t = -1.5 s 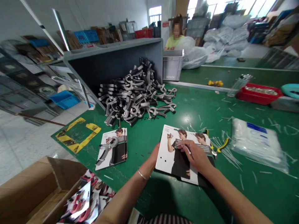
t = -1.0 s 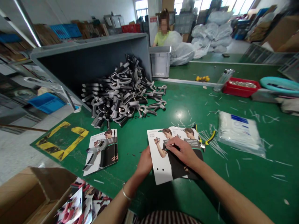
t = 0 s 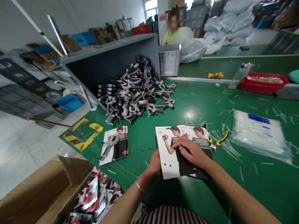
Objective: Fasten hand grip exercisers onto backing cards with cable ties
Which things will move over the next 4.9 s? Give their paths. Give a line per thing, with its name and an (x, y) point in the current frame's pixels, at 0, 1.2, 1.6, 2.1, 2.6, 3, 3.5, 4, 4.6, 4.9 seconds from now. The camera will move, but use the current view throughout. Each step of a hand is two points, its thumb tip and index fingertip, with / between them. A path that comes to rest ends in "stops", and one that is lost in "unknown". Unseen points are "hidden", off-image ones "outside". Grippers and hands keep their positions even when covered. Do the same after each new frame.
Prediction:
printed backing card: (174, 151) (177, 148) (182, 148) (187, 147) (183, 150) (184, 152) (180, 153) (185, 150) stops
white cable tie: (176, 145) (179, 145) (191, 144) hidden hidden hidden hidden hidden hidden hidden
white cable tie: hidden hidden hidden (230, 143) (252, 150) (201, 136) (179, 134) (176, 135) (175, 137) (175, 137)
left hand: (173, 155)/(172, 155) (172, 148)/(169, 140) (173, 151)/(171, 143) (175, 141)/(174, 138) (169, 138)/(168, 136) (169, 140)/(169, 139) (163, 138)/(165, 137) (169, 137)/(171, 135) (166, 149)/(166, 145) (170, 145)/(171, 143)
right hand: (180, 147)/(174, 149) (178, 146)/(178, 146) (202, 146)/(200, 147) (234, 142)/(235, 145) (257, 152)/(257, 158) (203, 136)/(203, 138) (180, 130)/(178, 131) (179, 130)/(177, 130) (177, 135)/(175, 136) (177, 135)/(175, 136)

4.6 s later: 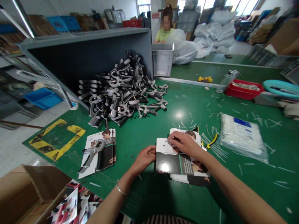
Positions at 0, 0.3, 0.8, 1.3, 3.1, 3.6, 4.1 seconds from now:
printed backing card: (178, 156) (177, 156) (177, 156) (177, 156) (190, 155) stops
gray and black hand grip: (158, 106) (158, 106) (158, 106) (158, 106) (161, 105) (165, 121) (170, 131)
gray and black hand grip: hidden hidden hidden (146, 110) (146, 110) (148, 117) (151, 125)
white cable tie: (168, 142) (168, 142) (169, 143) (166, 142) (181, 168) stops
left hand: (159, 155)/(159, 150) (163, 151)/(164, 149) (157, 158)/(159, 155) (165, 149)/(167, 147) (164, 108)/(160, 106) (165, 121)/(163, 120) (170, 131)/(171, 123)

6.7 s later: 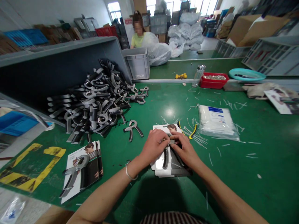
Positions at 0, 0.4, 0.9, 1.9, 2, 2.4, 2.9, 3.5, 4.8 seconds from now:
printed backing card: (169, 151) (169, 151) (169, 151) (169, 151) (169, 151) (169, 151) (169, 151) (169, 151) (163, 147)
gray and black hand grip: (170, 149) (166, 144) (166, 147) (168, 140) (168, 141) (168, 140) (166, 140) (167, 140) (162, 146)
white cable tie: hidden hidden (165, 165) (163, 148) (163, 148) (165, 150) (164, 148) (163, 149) hidden
left hand: (171, 140)/(170, 142) (174, 161)/(172, 163) (161, 164)/(159, 162) (160, 150)/(161, 149) (160, 150)/(161, 149) (161, 150)/(161, 149) (161, 150)/(162, 149) (162, 151)/(162, 150) (146, 150)/(144, 144)
right hand: (172, 143)/(170, 139) (169, 143)/(167, 140) (168, 162)/(169, 166) (166, 148)/(165, 148) (166, 148)/(166, 149) (171, 152)/(169, 153) (167, 150)/(168, 151) (165, 150)/(167, 152) (195, 139)/(187, 135)

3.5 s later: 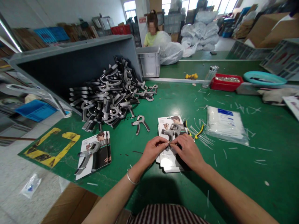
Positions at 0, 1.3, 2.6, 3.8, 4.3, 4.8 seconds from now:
printed backing card: (174, 142) (171, 140) (167, 148) (163, 138) (161, 136) (149, 122)
gray and black hand grip: (173, 135) (173, 139) (167, 147) (163, 142) (161, 139) (149, 123)
yellow-handled cutting pliers: (194, 133) (194, 133) (194, 128) (185, 158) (180, 150) (179, 174)
left hand: (168, 144)/(168, 144) (154, 141)/(152, 136) (161, 145)/(162, 143) (157, 138)/(157, 132) (157, 136)/(157, 132) (145, 124)/(145, 122)
right hand: (171, 144)/(173, 146) (202, 137)/(193, 133) (202, 132)/(195, 126) (189, 158)/(179, 163) (182, 156)/(180, 155) (181, 181)/(175, 181)

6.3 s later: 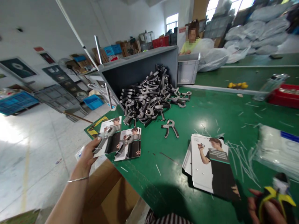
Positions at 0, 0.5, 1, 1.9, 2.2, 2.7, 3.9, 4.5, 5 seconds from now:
printed backing card: (108, 136) (124, 142) (111, 135) stops
printed backing card: (213, 166) (213, 166) (213, 166) (196, 152) (189, 154) (193, 157) (191, 151) (195, 154) (194, 155)
gray and black hand grip: (106, 137) (122, 142) (110, 134) stops
yellow-handled cutting pliers: hidden (289, 205) outside outside stops
white cable tie: hidden hidden hidden (251, 146) (196, 147) (191, 149) (194, 149) (196, 149) (197, 149)
left hand: (104, 139)/(104, 139) (139, 148)/(141, 144) (151, 142)/(151, 138) (190, 146)/(187, 140) (181, 147)/(180, 144) (186, 159)/(185, 150) unknown

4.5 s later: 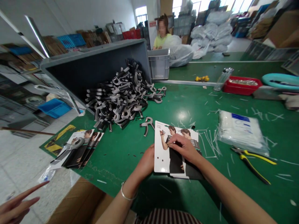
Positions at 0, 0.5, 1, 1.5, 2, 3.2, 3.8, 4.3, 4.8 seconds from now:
printed backing card: (169, 147) (168, 149) (167, 147) (167, 147) (170, 147) (177, 158) stops
white cable tie: (170, 142) (171, 143) (170, 145) (185, 143) hidden hidden hidden hidden hidden
white cable tie: hidden hidden hidden hidden (210, 139) (164, 146) (165, 146) (163, 148) (163, 149)
left hand: (165, 153)/(167, 152) (165, 153)/(162, 156) (160, 148)/(158, 141) (163, 150)/(161, 141) (160, 156)/(160, 151) (163, 149)/(162, 143) (158, 153)/(161, 152) (162, 151)/(163, 146) (159, 150)/(158, 143)
right hand: (170, 144)/(169, 145) (173, 144)/(169, 144) (169, 147)/(168, 148) (194, 142)/(191, 142) (212, 144)/(211, 144) (166, 144)/(165, 145) (168, 145)/(165, 145) (167, 147)/(163, 147) (163, 151)/(162, 148)

